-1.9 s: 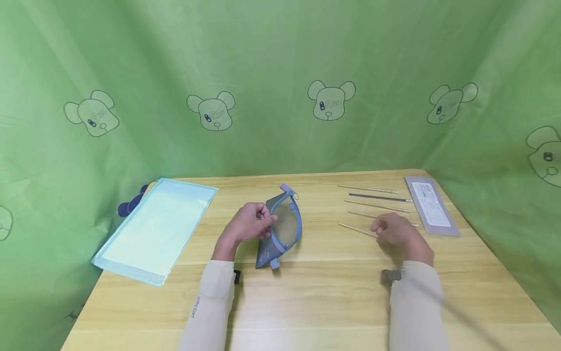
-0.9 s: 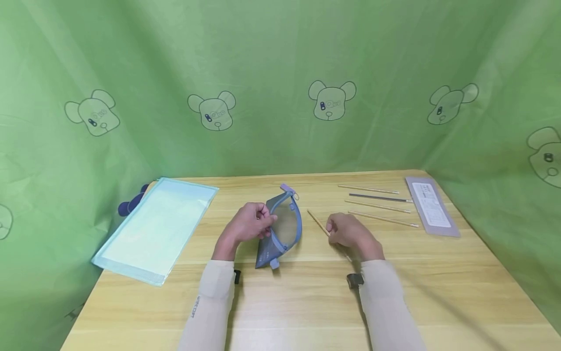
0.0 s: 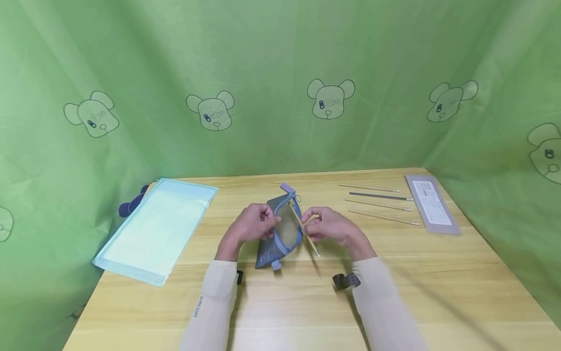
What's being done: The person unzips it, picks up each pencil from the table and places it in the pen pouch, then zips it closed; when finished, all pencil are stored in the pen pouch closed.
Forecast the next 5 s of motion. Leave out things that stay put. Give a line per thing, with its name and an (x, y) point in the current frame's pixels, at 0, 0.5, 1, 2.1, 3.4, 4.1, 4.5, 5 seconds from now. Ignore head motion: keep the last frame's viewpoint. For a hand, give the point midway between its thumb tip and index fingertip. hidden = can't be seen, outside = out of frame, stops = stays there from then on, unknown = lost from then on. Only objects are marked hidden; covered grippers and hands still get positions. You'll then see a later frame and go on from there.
yellow pencil: (384, 217) (384, 217) (384, 217) (384, 217) (384, 217) (385, 232) (368, 230) (338, 230)
right hand: (317, 227) (308, 225) (306, 225) (313, 229) (351, 209) (402, 225) (384, 232) (350, 230)

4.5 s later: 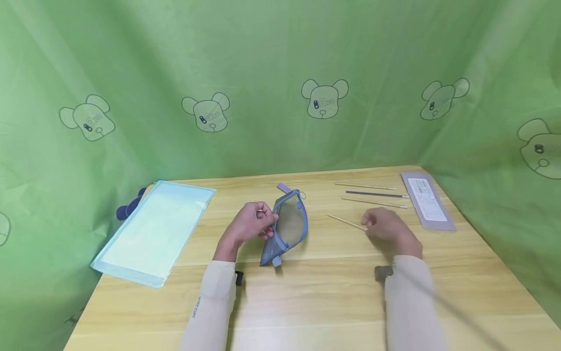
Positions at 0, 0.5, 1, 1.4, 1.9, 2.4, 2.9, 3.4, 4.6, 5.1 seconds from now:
yellow pencil: (362, 227) (333, 228) (323, 218) (306, 226) (303, 228) (295, 229) hidden hidden hidden hidden
yellow pencil: (374, 203) (374, 203) (374, 203) (374, 203) (374, 203) (374, 203) (374, 203) (374, 203) (368, 218) (334, 229)
left hand: (288, 220) (287, 219) (288, 219) (289, 219) (295, 225) (301, 224) (293, 217) (288, 221) stops
right hand: (380, 230) (346, 228) (336, 216) (321, 226) (315, 226) (305, 222) (312, 212) (371, 200) (382, 218) (344, 226)

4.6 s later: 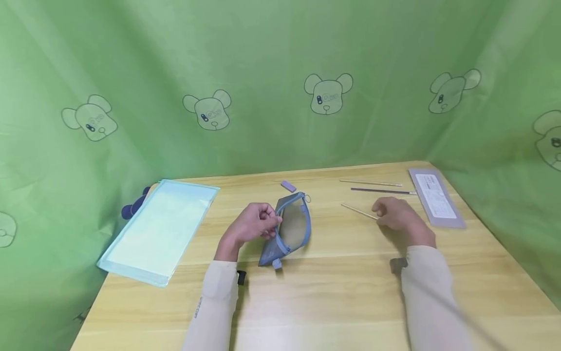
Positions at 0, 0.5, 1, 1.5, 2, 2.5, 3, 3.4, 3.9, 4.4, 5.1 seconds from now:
blue mesh pen pouch: (288, 230) (287, 229) (286, 229) (285, 228) (290, 232) (289, 237) (295, 231) (299, 229) (292, 230) stops
yellow pencil: (373, 216) (339, 228) (337, 230) (324, 217) (313, 226) (301, 229) (297, 226) hidden hidden hidden hidden
left hand: (291, 222) (290, 221) (289, 220) (288, 219) (297, 224) (305, 224) (303, 220) (303, 222) (292, 222) stops
right hand: (388, 216) (349, 225) (352, 231) (338, 217) (325, 223) (311, 223) (310, 227) (313, 225) (376, 193) (403, 195) (396, 190)

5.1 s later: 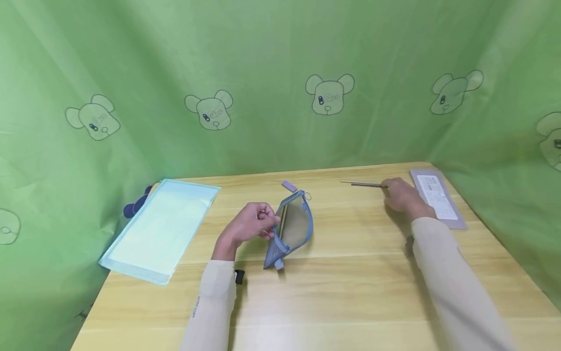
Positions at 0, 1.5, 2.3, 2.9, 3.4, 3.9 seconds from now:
dark blue pencil: (383, 186) (345, 236) (327, 223) (300, 229) (292, 231) hidden
right hand: (398, 191) (357, 235) (340, 221) (311, 225) (305, 227) (305, 224)

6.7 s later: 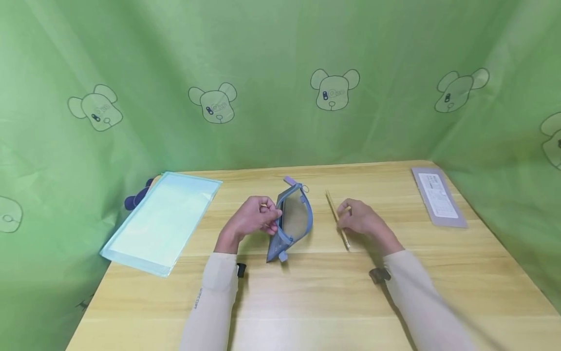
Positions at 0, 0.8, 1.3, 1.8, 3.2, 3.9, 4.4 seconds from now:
blue mesh pen pouch: (290, 222) (290, 224) (292, 225) (299, 219) (316, 230) stops
yellow pencil: (337, 221) (308, 224) (295, 222) hidden hidden hidden hidden
right hand: (350, 218) (321, 221) (304, 220) (326, 198) (329, 210) (297, 211) (298, 216)

